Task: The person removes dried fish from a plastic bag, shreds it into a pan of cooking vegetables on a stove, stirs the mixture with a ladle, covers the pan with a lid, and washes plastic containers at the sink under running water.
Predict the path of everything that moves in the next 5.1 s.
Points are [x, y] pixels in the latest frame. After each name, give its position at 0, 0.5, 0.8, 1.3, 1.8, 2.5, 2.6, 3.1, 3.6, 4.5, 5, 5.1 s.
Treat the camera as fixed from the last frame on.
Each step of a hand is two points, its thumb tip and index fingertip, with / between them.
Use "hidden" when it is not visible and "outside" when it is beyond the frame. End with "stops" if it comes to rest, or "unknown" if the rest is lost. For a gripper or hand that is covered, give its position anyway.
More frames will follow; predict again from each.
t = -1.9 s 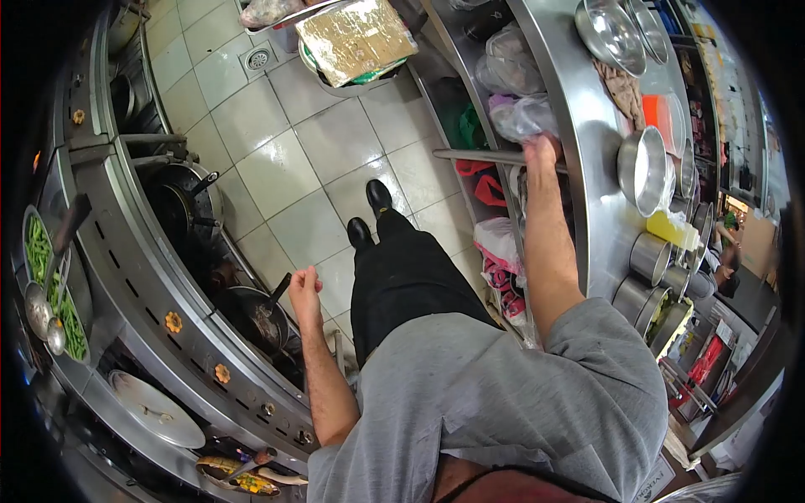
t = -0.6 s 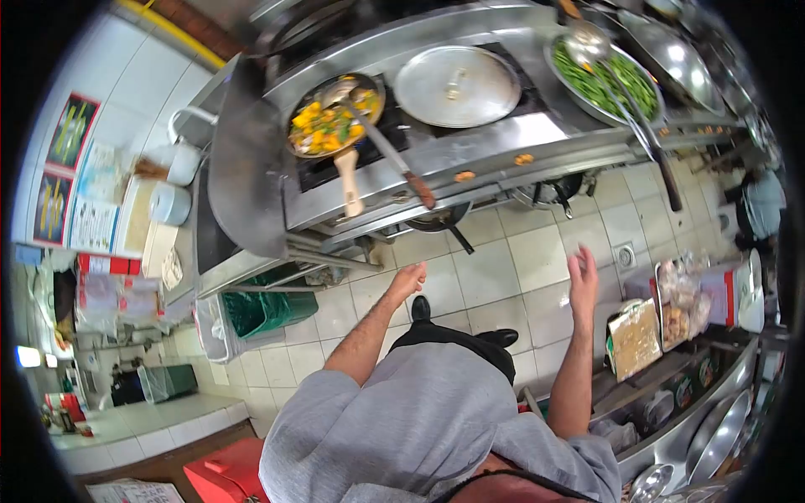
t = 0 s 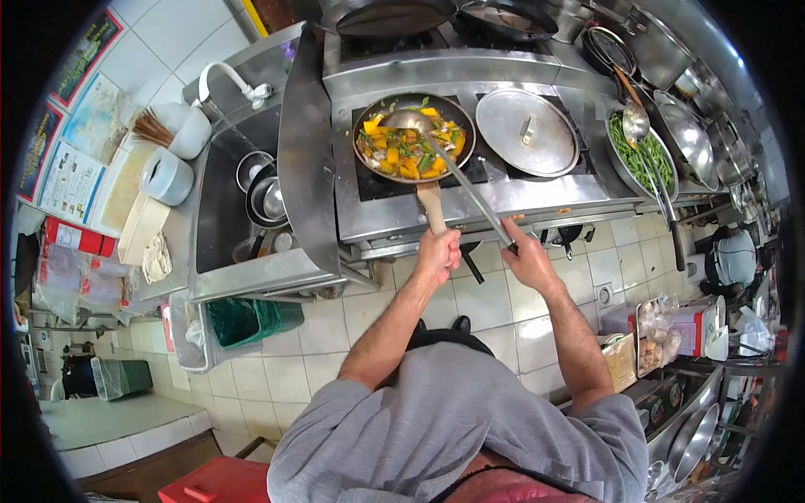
frying pan with wooden handle: [414, 138] [412, 131] [410, 122] [410, 131] [408, 122] [411, 129] [411, 129] [413, 128] stops
long steel ladle with brown grip: [455, 171] [434, 160] [479, 167] [483, 154] [467, 178] [459, 175] [454, 173] [477, 156] [471, 159] [465, 169] [488, 152] [498, 153]
left hand: [458, 228]/[448, 230] [455, 223]/[448, 224] [449, 208]/[442, 211] [457, 219]/[450, 223] [454, 212]/[449, 215] [462, 218]/[457, 224] [461, 216]/[457, 224] [458, 227]/[453, 234] [454, 216]/[448, 221] [454, 218]/[449, 222] [449, 211]/[438, 213] [443, 202]/[424, 197]
right hand: [505, 248]/[505, 216] [501, 225]/[488, 195] [549, 255]/[539, 216] [508, 230]/[512, 199] [528, 257]/[525, 221] [475, 241]/[480, 217] [482, 248]/[484, 219] [514, 232]/[513, 198] [536, 238]/[523, 201] [494, 245]/[497, 213] [534, 204]/[524, 178] [548, 206]/[536, 179]

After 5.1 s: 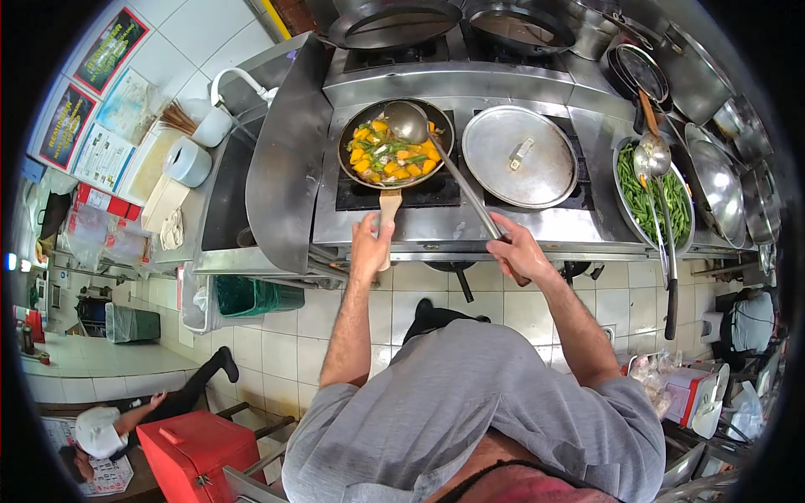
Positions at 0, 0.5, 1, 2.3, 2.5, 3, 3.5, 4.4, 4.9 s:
frying pan with wooden handle: [396, 145] [388, 216] stops
long steel ladle with brown grip: [459, 180] [457, 178] [502, 171] [572, 197] [599, 213] [576, 186] [565, 180] [598, 186] [598, 186]
round metal lid: [519, 156] [519, 156] [519, 156] [521, 154] [519, 158] [428, 132] [394, 142] [381, 138] [381, 138]
left hand: [392, 225]/[379, 216] [388, 157]/[391, 133] [440, 149]/[455, 127] [523, 144]/[516, 134] [531, 147]/[526, 142] [427, 119]/[426, 118] [391, 129]/[389, 128] [266, 241]/[255, 228] [208, 328]/[205, 321]
right hand: [490, 245]/[490, 213] [487, 240]/[487, 211] [530, 246]/[532, 216] [572, 287]/[583, 255] [585, 302]/[601, 275] [572, 275]/[585, 247] [558, 247]/[569, 219] [555, 202]/[569, 185] [235, 176]/[233, 160]

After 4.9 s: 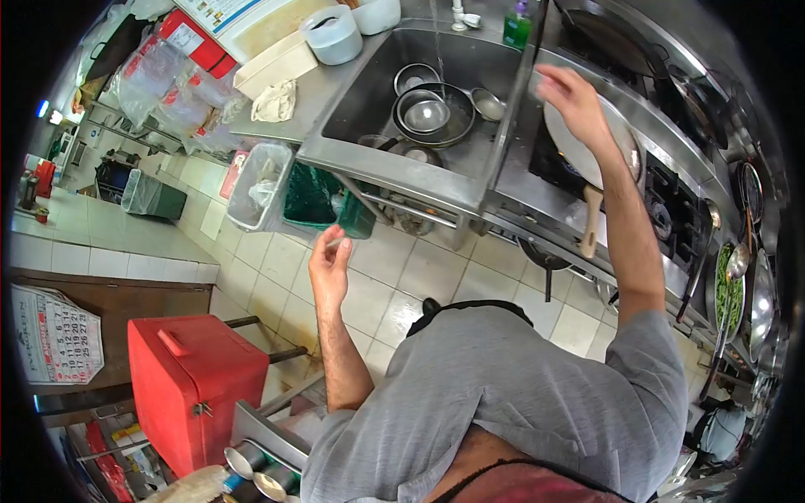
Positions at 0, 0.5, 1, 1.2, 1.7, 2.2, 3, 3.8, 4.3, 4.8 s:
clear plastic container: [375, 145] [375, 145] [375, 145] [375, 145] [372, 142] [368, 149] [391, 104] [440, 51] [442, 72] [432, 84]
gray-green scouring pad: hidden [316, 24] [316, 24] [316, 24] [321, 28] [421, 33] [473, 37] [440, 66] [442, 79] [482, 18]
left hand: [349, 239]/[339, 226] [322, 210]/[317, 201] [308, 141]/[305, 134] [318, 119]/[319, 111] [370, 144]/[378, 142] [367, 142]/[368, 143] [399, 80]/[389, 91] [433, 51]/[441, 46] [439, 56]/[439, 58] [419, 64]/[421, 69]
right hand: [541, 88]/[539, 69] [412, 130]/[414, 132] [325, 12]/[325, 9] [312, 28]/[309, 24] [320, 31]/[322, 28] [426, 22]/[427, 21] [469, 20]/[480, 18] [441, 54]/[440, 54] [439, 79]/[437, 76] [469, 25]/[479, 18]

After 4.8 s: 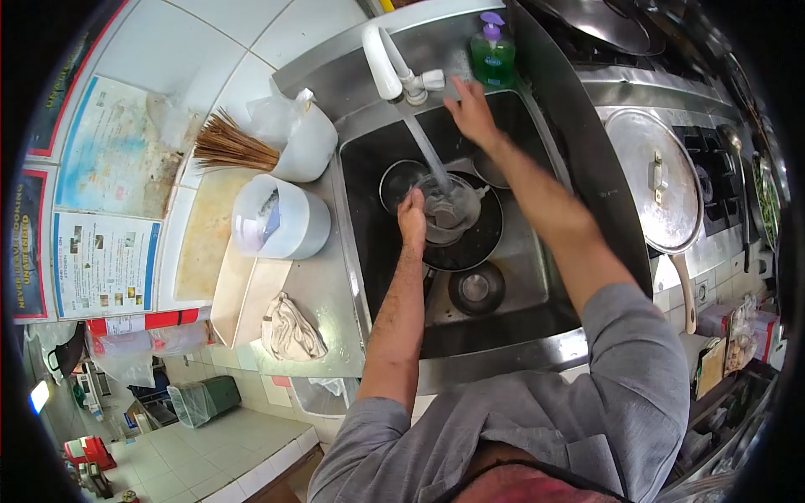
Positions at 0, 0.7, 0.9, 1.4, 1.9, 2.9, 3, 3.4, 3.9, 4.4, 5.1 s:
clear plastic container: [447, 205] [445, 208] [435, 184] [417, 191] [426, 208] [447, 229] [444, 223] [461, 282] [441, 254] [438, 265] [451, 241]
gray-green scouring pad: [455, 78] [433, 171] [426, 197] [425, 203] [429, 221] hidden hidden hidden hidden [474, 244] [457, 234]
left hand: [416, 190]/[417, 189] [410, 194]/[415, 189] [406, 176]/[406, 171] [397, 151]/[399, 154] [424, 179]/[419, 174] [419, 208]/[425, 209] [418, 209]/[419, 209] [441, 232]/[438, 239] [419, 226]/[425, 237] [379, 238]/[400, 259] [399, 229]/[414, 245]
right hand: [447, 100]/[453, 80] [426, 108]/[434, 91] [424, 199]/[416, 187] [424, 223]/[421, 216] [443, 237]/[427, 230] [442, 231]/[425, 221] [449, 244]/[443, 234] [468, 295]/[458, 275] [426, 273]/[417, 247] [450, 222]/[444, 215] [468, 231]/[445, 226]

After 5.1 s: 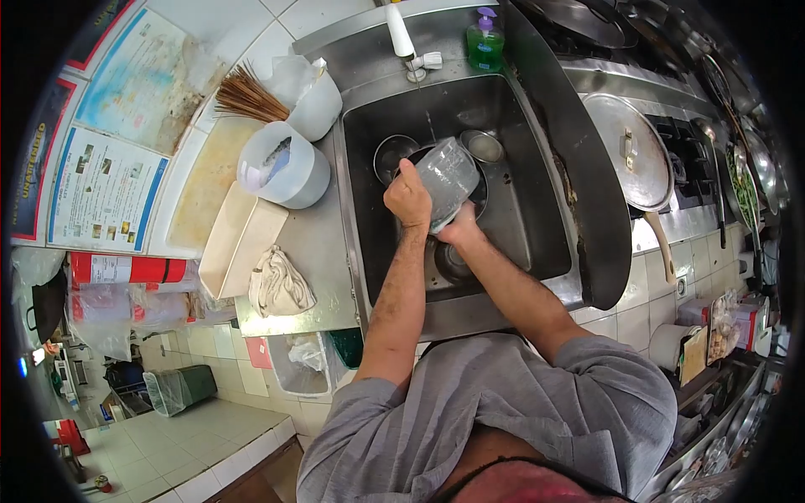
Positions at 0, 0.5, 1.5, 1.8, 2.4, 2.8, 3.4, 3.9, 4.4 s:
clear plastic container: [445, 182] [412, 180] [392, 218] [409, 166] [455, 197] [468, 212] [468, 189] [454, 187] [447, 196]
gray-green scouring pad: [450, 181] [440, 180] [261, 149] hidden hidden hidden hidden hidden [470, 171]
left hand: [402, 161]/[413, 182] [395, 175]/[398, 195] [380, 227]/[389, 230] [398, 191]/[403, 190] [441, 204]/[443, 202] [462, 217]/[461, 214] [461, 214]/[456, 216] [464, 223]/[461, 225] [435, 198]/[409, 183]
right hand: [459, 179]/[439, 174] [433, 166]/[431, 165] [251, 151]/[243, 147] [366, 175]/[352, 166] [438, 182]/[437, 166] [440, 191]/[438, 182] [487, 151]/[475, 158] [455, 170]/[471, 159] [462, 179]/[469, 167]

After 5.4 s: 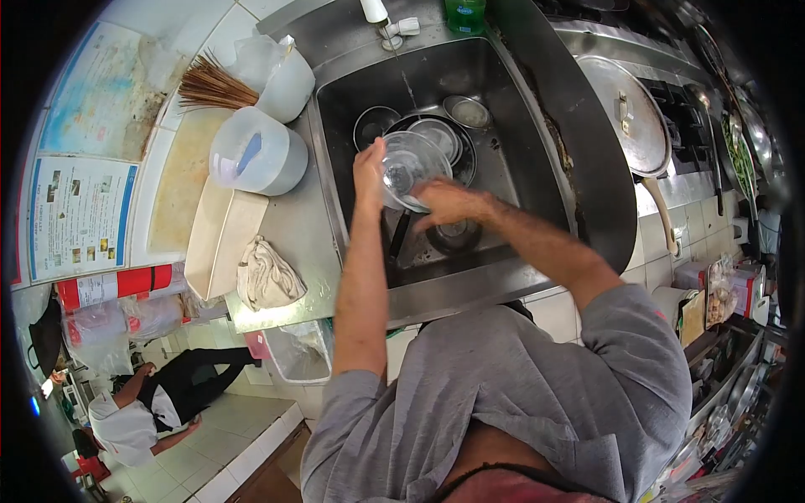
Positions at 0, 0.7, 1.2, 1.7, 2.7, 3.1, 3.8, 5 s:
clear plastic container: [413, 171] [434, 187] [440, 195] [445, 171] [391, 192] [379, 131] [416, 81] [422, 97]
gray-green scouring pad: hidden hidden [454, 189] hidden hidden [248, 145] stops
left hand: [390, 144]/[395, 141] [412, 164]/[408, 160] [449, 211]/[439, 210] [440, 192]/[447, 194] [413, 196]/[406, 195] [396, 151]/[391, 150] [421, 89]/[416, 87] [416, 70]/[414, 64]
right hand: [416, 213]/[412, 200] [431, 226]/[422, 219] [463, 202]/[448, 184] [452, 134]/[440, 138] [208, 109]/[217, 96] [388, 27]/[402, 18] [399, 28]/[405, 23] [442, 92]/[440, 89]

